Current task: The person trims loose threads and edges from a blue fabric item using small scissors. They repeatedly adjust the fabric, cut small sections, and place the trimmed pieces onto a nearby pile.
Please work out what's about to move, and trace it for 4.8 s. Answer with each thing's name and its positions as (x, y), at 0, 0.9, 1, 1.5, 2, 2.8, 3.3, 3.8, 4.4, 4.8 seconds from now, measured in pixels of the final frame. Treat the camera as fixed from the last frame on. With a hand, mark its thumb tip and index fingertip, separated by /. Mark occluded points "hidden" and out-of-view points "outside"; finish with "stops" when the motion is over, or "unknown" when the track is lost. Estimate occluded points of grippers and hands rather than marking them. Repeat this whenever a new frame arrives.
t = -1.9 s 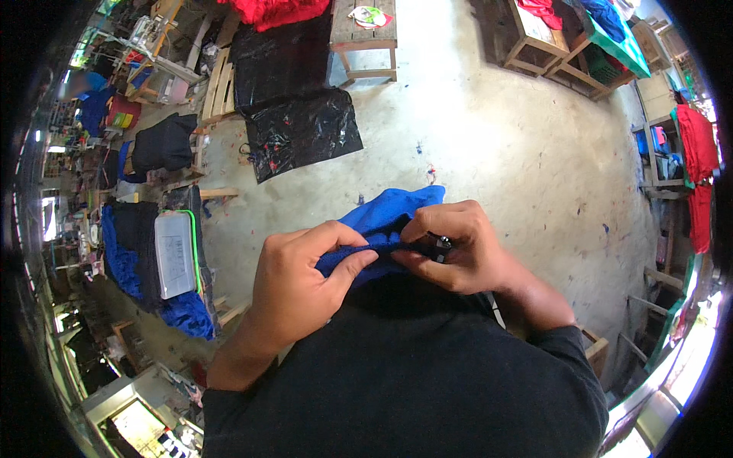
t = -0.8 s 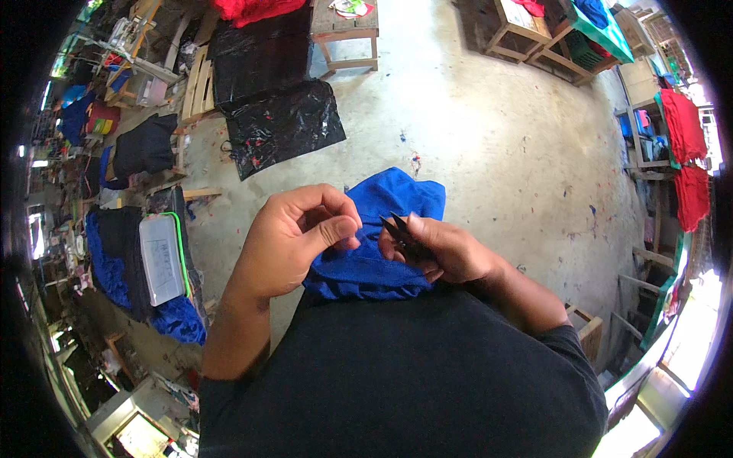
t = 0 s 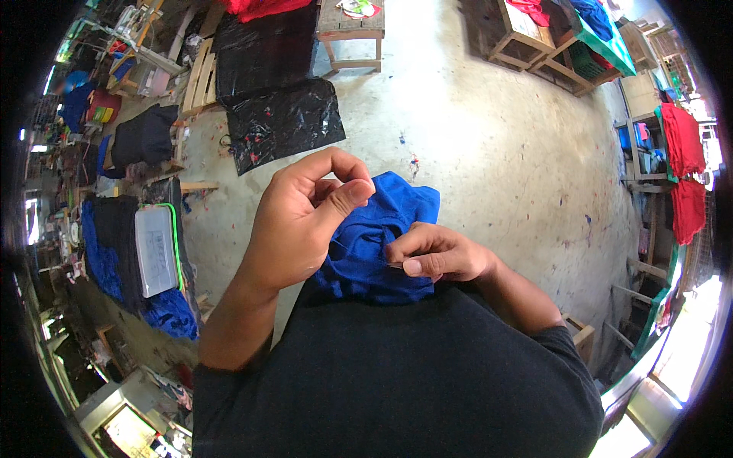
blue T-shirt: (376, 238) (368, 233) (369, 233) (362, 241) (359, 259) (370, 214) (403, 211) (435, 216) (299, 360) (232, 414)
black thread snips: (397, 264) (400, 249) (404, 250) (384, 243) (367, 245) (438, 226) (488, 242) (508, 219) (296, 316) (198, 408)
left hand: (375, 187)/(365, 191) (337, 131)/(343, 143) (344, 132)/(349, 143) (383, 136)/(376, 141) (422, 136)/(410, 140) (339, 231)/(340, 208) (377, 243)/(394, 226) (406, 262)/(425, 231) (267, 405)/(274, 398) (235, 448)/(232, 433)
right hand: (407, 268)/(417, 277) (413, 244)/(416, 263) (416, 248)/(419, 263) (383, 234)/(380, 256) (371, 245)/(365, 260) (405, 243)/(401, 212) (449, 252)/(450, 250) (478, 246)/(477, 239) (283, 356)/(298, 337) (215, 431)/(210, 406)

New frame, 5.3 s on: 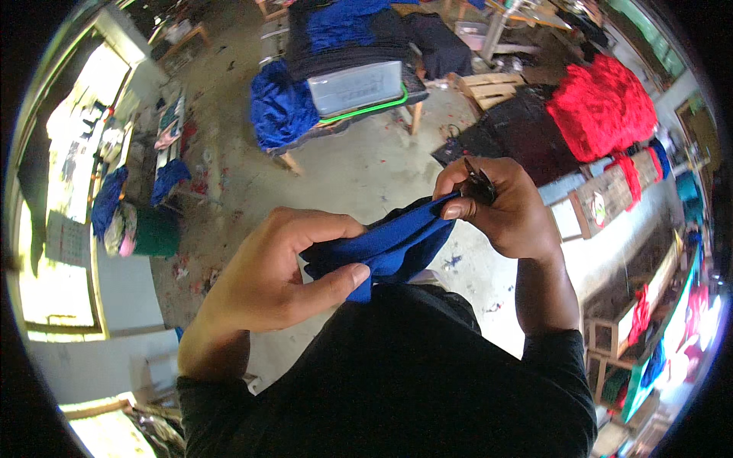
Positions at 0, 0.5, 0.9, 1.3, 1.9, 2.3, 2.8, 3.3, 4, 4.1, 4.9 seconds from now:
blue T-shirt: (389, 246) (368, 174) (346, 161) (308, 128) (252, 67) (261, 72) (279, 108) stops
blue T-shirt: (344, 21) (344, 21) (344, 21) (344, 21) (344, 21) (344, 21) (344, 21) outside (368, 113) (367, 114) (328, 128)
black thread snips: (476, 184) (418, 61) (380, 48) (275, 21) outside (286, 5) (325, 37) (314, 11) (418, 83) (421, 87) (366, 120)
left hand: (363, 281)/(362, 250) (350, 96)/(340, 100) (297, 86)/(287, 95) (256, 52)/(255, 62) (188, 28)/(185, 28) (213, 80)/(210, 77) (251, 127)/(254, 132) (281, 38)/(298, 46) (348, 122)/(356, 97) (345, 122)/(354, 95) (310, 143)/(319, 120)
right hand: (439, 211)/(444, 199) (397, 85)/(395, 75) (376, 65)/(361, 63) (271, 38)/(270, 37) outside (271, 44)/(264, 41) (318, 44)/(322, 38) (300, 16)/(304, 15) (433, 80)/(393, 73) (427, 87)/(396, 78) (340, 110)/(345, 100)

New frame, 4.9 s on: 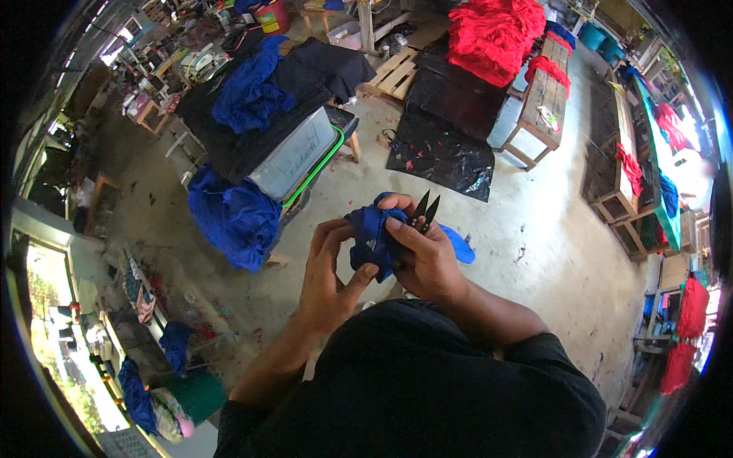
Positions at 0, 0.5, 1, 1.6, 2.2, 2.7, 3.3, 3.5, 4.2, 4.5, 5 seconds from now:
blue T-shirt: (373, 238) (369, 283) (412, 275) (461, 226) (473, 281) (470, 314) (471, 271) (472, 271) (483, 278) (475, 272) (476, 272)
black thread snips: (424, 214) (435, 248) (465, 268) (498, 287) (507, 236) (512, 259) (541, 289) (547, 277) (538, 226) (517, 296) (509, 296)
left hand: (383, 270)/(366, 239) (357, 294)/(355, 291) (419, 279)/(419, 268) (452, 227)/(444, 219) (481, 299)/(467, 281) (473, 343)/(466, 314) (443, 284)/(453, 289) (450, 280)/(458, 282) (468, 302)/(466, 295) (475, 288)/(473, 273) (486, 290)/(482, 247)
right hand: (391, 219)/(380, 203) (383, 255)/(386, 230) (428, 267)/(432, 257) (464, 312)/(465, 302) (496, 246)/(466, 249) (499, 297)/(489, 281) (508, 280)/(516, 274) (516, 275)/(522, 266) (517, 228)/(510, 237) (525, 280)/(503, 291) (520, 275)/(484, 307)

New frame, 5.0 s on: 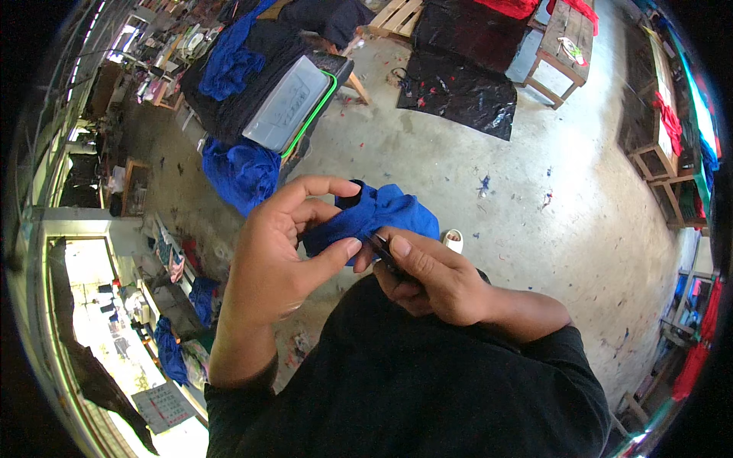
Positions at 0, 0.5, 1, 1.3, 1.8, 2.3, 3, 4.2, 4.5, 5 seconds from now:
blue T-shirt: (376, 220) (373, 217) (370, 216) (370, 219) (372, 223) (377, 226) (372, 255) (358, 223) (344, 235) (338, 251)
black thread snips: (389, 258) (383, 254) (381, 253) (379, 254) (391, 265) (393, 273) (390, 199) (373, 247) (421, 232) (398, 241)
left hand: (354, 245)/(351, 190) (348, 245)/(347, 187) (345, 250)/(339, 180) (344, 256)/(345, 184) (345, 260)/(351, 188) (343, 270)/(349, 190) (352, 266)/(360, 255) (336, 263)/(337, 254) (329, 264)/(331, 258) (318, 251)/(324, 250)
right hand: (402, 230)/(357, 267) (395, 227)/(354, 267) (389, 234)/(355, 268) (384, 237)/(372, 277) (399, 231)/(367, 279) (391, 236)/(383, 280) (365, 227)/(359, 211) (372, 254)/(368, 271) (364, 256)/(368, 234) (369, 223)/(371, 215)

